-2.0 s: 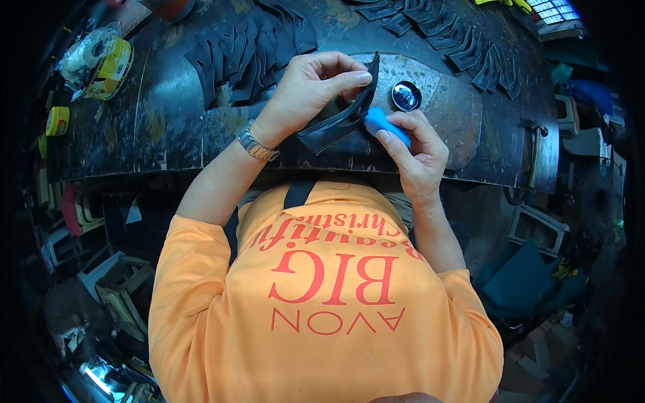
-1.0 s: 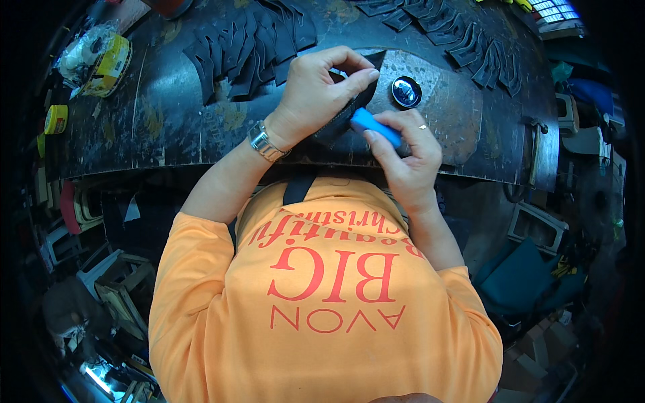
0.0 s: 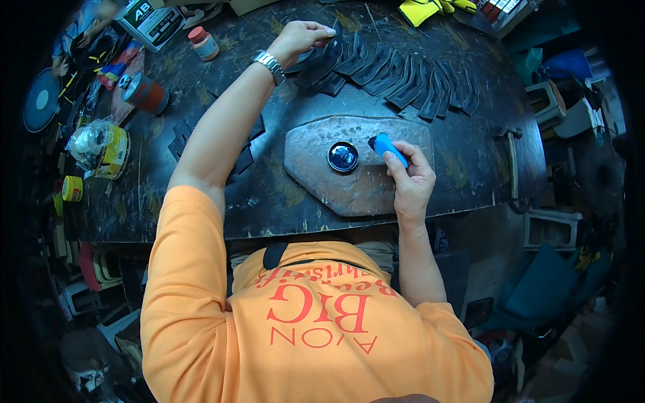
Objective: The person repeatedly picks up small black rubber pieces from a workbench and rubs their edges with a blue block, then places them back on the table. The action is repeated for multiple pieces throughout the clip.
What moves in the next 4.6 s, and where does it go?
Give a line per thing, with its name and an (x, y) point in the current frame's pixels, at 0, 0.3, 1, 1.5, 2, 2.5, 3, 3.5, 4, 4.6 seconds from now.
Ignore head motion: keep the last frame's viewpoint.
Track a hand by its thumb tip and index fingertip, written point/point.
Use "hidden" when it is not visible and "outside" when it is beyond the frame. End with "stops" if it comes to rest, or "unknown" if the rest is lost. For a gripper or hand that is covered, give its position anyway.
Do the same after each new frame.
blue block applicator: (388, 150) (390, 148) (399, 141) (341, 156) (306, 175) (304, 193) (310, 191) (364, 155) (349, 154) (314, 168)
curved black rubber piece: (324, 58) (301, 52) (301, 52) (301, 52) (301, 52) (301, 52) hidden hidden hidden hidden
curved black rubber piece: hidden hidden hidden (248, 98) (278, 138) (274, 164) (268, 177) (289, 177) (296, 174) (297, 176)
left hand: (334, 34)/(331, 34) (320, 37)/(318, 32) (272, 118)/(250, 116) (244, 115)/(246, 115) (285, 157)/(286, 156) (257, 145)/(261, 143) (242, 155)/(260, 141) (264, 154)/(264, 147) (278, 157)/(277, 151) (281, 161)/(280, 154)
right hand: (386, 156)/(390, 146) (389, 155)/(394, 145) (402, 149)/(407, 139) (350, 166)/(350, 151) (310, 186)/(309, 169) (310, 203)/(307, 188) (320, 195)/(314, 182) (364, 167)/(365, 153) (355, 160)/(355, 148) (317, 177)/(318, 162)

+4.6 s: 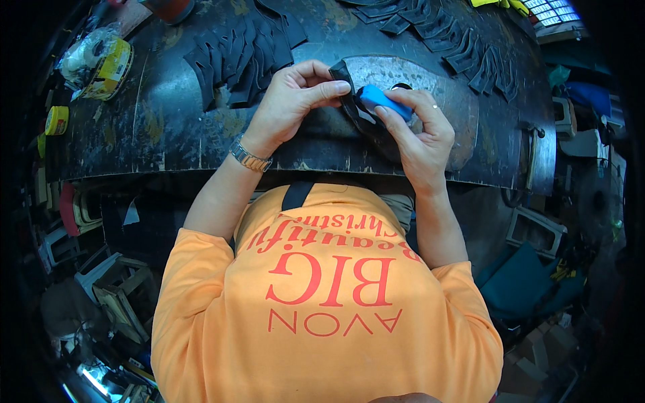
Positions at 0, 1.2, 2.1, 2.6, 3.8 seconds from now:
blue block applicator: (382, 103) (426, 101) (386, 79) (394, 96) (366, 123)
curved black rubber piece: (354, 107) (348, 100) (333, 134) (331, 110) (337, 113)
left hand: (340, 86)/(338, 79) (315, 77)/(314, 69) (361, 104)/(360, 105) (348, 76)/(354, 77) (357, 77)/(359, 71)
right hand: (383, 113)/(389, 97) (429, 113)/(433, 101) (397, 92)/(396, 70) (395, 108)/(401, 92) (365, 131)/(369, 119)

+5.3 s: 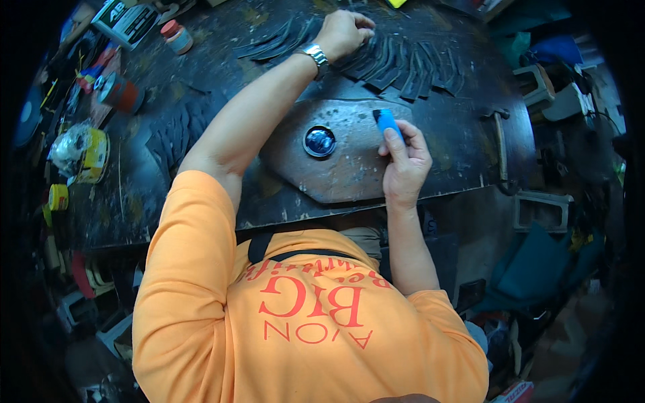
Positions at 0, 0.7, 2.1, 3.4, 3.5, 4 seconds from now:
blue block applicator: (387, 124) (362, 120) (269, 197) (331, 143) (343, 136) (326, 139)
curved black rubber piece: hidden (207, 94) (249, 157) (246, 167) (259, 166) (266, 165)
left hand: (369, 32)/(367, 25) (212, 98)/(205, 96) (235, 132)/(243, 131) (230, 141)/(229, 133) (239, 142)/(237, 134) (247, 146)/(244, 139)
right hand: (388, 132)/(395, 122) (365, 132)/(372, 117) (277, 203)/(272, 193) (326, 167)/(325, 152) (344, 142)/(345, 129) (327, 148)/(328, 135)

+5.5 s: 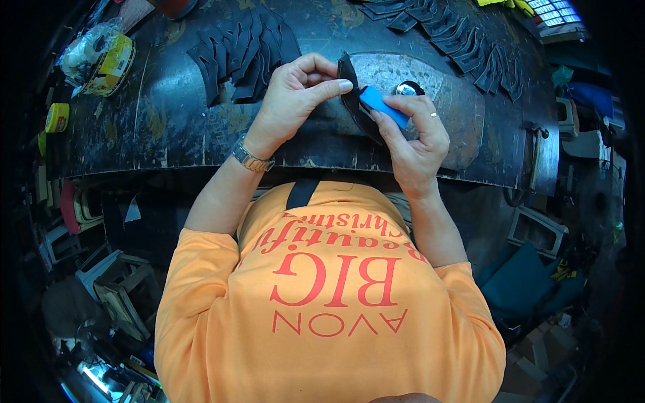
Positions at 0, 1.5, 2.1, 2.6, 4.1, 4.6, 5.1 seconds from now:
blue block applicator: (381, 107) (428, 89) (405, 86) (403, 111) (388, 126) (512, 128) (509, 140)
curved black rubber piece: (354, 103) (360, 123) (344, 137) (350, 116) (353, 115) (471, 63) (509, 85)
left hand: (346, 87)/(342, 77) (328, 87)/(336, 75) (363, 103)/(367, 106) (357, 81)/(364, 77) (361, 80)/(361, 74) (482, 38)/(474, 36) (516, 69)/(510, 67)
right hand: (380, 115)/(389, 103) (438, 101)/(438, 86) (413, 98)/(412, 80) (400, 122)/(410, 109) (389, 133)/(396, 119) (511, 133)/(512, 131) (511, 145)/(511, 142)

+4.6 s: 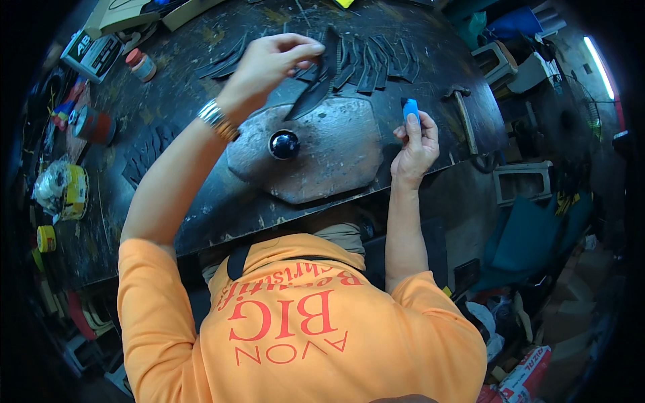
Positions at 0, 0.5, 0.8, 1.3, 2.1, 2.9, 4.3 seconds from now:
blue block applicator: (410, 111) (417, 123) (414, 121) (418, 114) (265, 146) (240, 207) (301, 137)
curved black rubber piece: (321, 81) (402, 68) (393, 69) hidden hidden hidden hidden
curved black rubber piece: hidden hidden hidden hidden (171, 122) (212, 159) (225, 168)
left hand: (318, 50)/(318, 51) (402, 48)/(397, 49) (396, 44)/(392, 41) (166, 119)/(166, 114) (179, 126)/(175, 134) (203, 151)/(208, 148) (209, 151)/(208, 142)
right hand: (410, 117)/(413, 113) (420, 127)/(421, 124) (417, 127)/(420, 124) (418, 120)/(421, 113) (271, 160)/(269, 141) (247, 214)/(239, 203) (309, 144)/(306, 132)

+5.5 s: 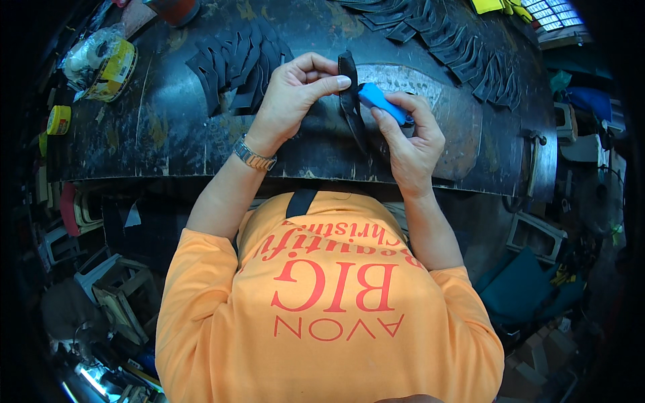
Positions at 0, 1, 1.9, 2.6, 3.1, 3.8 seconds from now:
blue block applicator: (381, 103) (375, 127) (423, 96) (419, 84) (396, 116) (386, 131)
curved black rubber piece: (351, 103) (343, 103) (368, 131) (351, 139) (348, 124) (352, 122)
left hand: (343, 82)/(341, 71) (327, 79)/(324, 70) (324, 102)/(331, 85) (370, 108)/(372, 108) (359, 88)/(367, 85) (364, 88)/(367, 82)
right hand: (379, 114)/(388, 101) (380, 134)/(385, 126) (433, 108)/(432, 95) (425, 101)/(428, 82) (393, 129)/(402, 113) (386, 140)/(387, 128)

